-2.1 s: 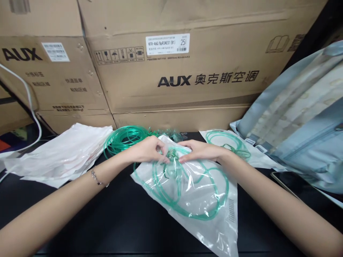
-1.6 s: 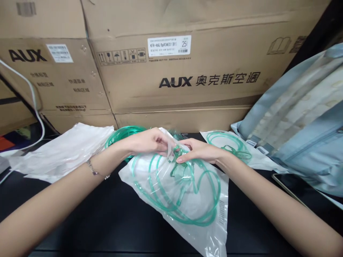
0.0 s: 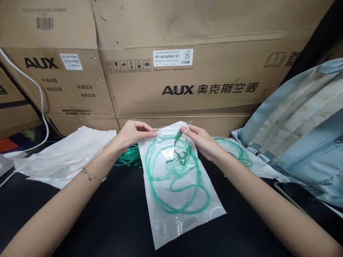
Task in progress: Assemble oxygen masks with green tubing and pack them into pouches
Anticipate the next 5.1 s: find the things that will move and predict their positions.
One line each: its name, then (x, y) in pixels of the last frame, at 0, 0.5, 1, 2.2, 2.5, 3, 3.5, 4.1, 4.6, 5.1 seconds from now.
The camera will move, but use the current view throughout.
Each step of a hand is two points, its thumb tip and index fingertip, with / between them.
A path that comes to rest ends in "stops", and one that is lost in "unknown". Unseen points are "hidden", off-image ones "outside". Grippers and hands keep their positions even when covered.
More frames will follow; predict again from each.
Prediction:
clear pouch with mask and green tubing: (177, 181) (173, 182) (173, 189) (178, 196) (181, 192) (177, 188) (167, 171) (169, 172) (186, 162) (237, 154)
left hand: (158, 135)/(156, 133) (159, 136)/(156, 136) (164, 139)/(161, 138) (158, 143)/(157, 137) (161, 141)/(160, 133) (156, 154)/(159, 151) (149, 158)/(152, 156) (151, 159)/(154, 155) (151, 157)/(152, 150) (156, 167)/(159, 158)
right hand: (179, 129)/(175, 131) (179, 135)/(182, 115) (182, 146)/(188, 145) (192, 140)/(193, 135) (190, 146)/(187, 146) (191, 145)/(187, 146) (196, 153)/(192, 149) (189, 162)/(185, 160) (204, 152)/(202, 152) (243, 141)/(246, 146)

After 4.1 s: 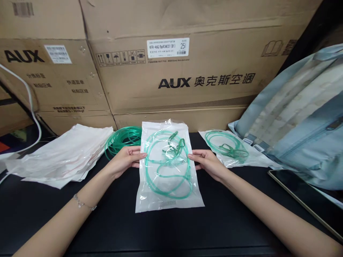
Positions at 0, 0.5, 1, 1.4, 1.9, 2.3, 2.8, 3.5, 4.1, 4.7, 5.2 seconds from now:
clear pouch with mask and green tubing: (168, 166) (185, 155) (234, 145) (235, 147) (238, 146) stops
left hand: (149, 154)/(152, 150) (149, 152)/(151, 145) (155, 162)/(157, 153) (158, 166)/(161, 158) (159, 175)/(166, 171) (157, 188)/(169, 179) (158, 187)/(171, 176) (158, 187)/(170, 177) (158, 188)/(170, 178) (158, 187)/(170, 177) (168, 178)/(181, 175)
right hand: (188, 156)/(183, 154) (202, 145)/(200, 145) (240, 133)/(242, 138) (240, 133)/(241, 133) (219, 157)/(212, 152) (177, 187)/(163, 181) (178, 189)/(166, 176) (184, 190)/(170, 177) (183, 190)/(169, 179) (182, 190)/(170, 180) (180, 163)/(175, 159)

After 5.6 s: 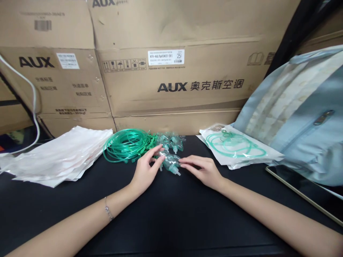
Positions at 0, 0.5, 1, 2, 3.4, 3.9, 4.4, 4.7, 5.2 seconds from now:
clear green oxygen mask: (170, 162) (169, 164) (174, 167) (172, 170) (175, 177) (173, 176) (178, 182) (179, 171) (181, 171)
left hand: (163, 156)/(163, 146) (166, 160)/(165, 150) (168, 161)/(165, 156) (169, 161)/(166, 158) (173, 168)/(168, 163) (172, 168)/(165, 165) (172, 184)/(168, 183) (174, 172)/(169, 176) (170, 164)/(175, 169)
right hand: (184, 165)/(178, 163) (169, 161)/(166, 156) (173, 161)/(174, 160) (172, 164)/(175, 166) (173, 166)/(173, 178) (169, 174)/(172, 175) (173, 176)/(170, 179) (174, 174)/(169, 165) (174, 173)/(170, 167)

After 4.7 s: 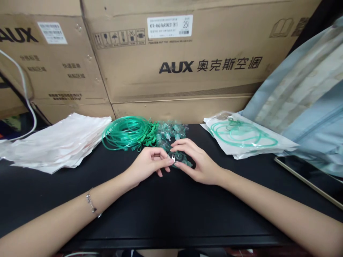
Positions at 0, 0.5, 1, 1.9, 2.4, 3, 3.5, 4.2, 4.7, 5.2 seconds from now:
clear green oxygen mask: (181, 160) (184, 160) (183, 163) (183, 157) (182, 154) (174, 167) (177, 168) (175, 164) stops
left hand: (176, 161)/(170, 164) (172, 152)/(177, 158) (174, 161)/(174, 164) (175, 157)/(175, 160) (175, 159)/(174, 158) (172, 153)/(173, 152) (174, 156)/(174, 158) (171, 152)/(169, 151) (172, 154)/(168, 154) (175, 155)/(170, 153)
right hand: (176, 163)/(171, 154) (177, 162)/(173, 156) (176, 166)/(168, 158) (176, 163)/(173, 151) (178, 156)/(172, 145) (176, 159)/(171, 161) (174, 159)/(174, 161) (176, 160)/(168, 147) (172, 163)/(175, 158) (172, 161)/(175, 156)

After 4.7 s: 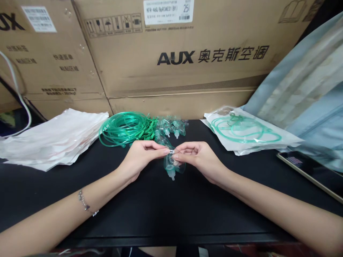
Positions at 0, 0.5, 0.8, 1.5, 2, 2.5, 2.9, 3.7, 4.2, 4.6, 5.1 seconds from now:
clear green oxygen mask: (174, 162) (173, 160) (173, 160) (173, 162) (180, 164) (181, 164) (180, 160) (179, 162) (173, 154) (170, 156) (172, 164)
left hand: (170, 151)/(167, 150) (174, 151)/(168, 149) (172, 150)/(166, 148) (173, 150)/(165, 149) (175, 155)/(171, 147) (175, 158)/(173, 158) (173, 156)/(172, 157) (175, 156)/(172, 158) (173, 148)/(168, 141) (171, 149)/(170, 142) (173, 161)/(170, 154)
right hand: (170, 159)/(173, 155) (170, 157)/(174, 152) (171, 154)/(172, 151) (171, 155)/(171, 141) (175, 155)/(172, 143) (175, 159)/(169, 146) (175, 157)/(171, 144) (173, 157)/(174, 146) (174, 151)/(174, 140) (174, 151)/(174, 150) (171, 162)/(174, 160)

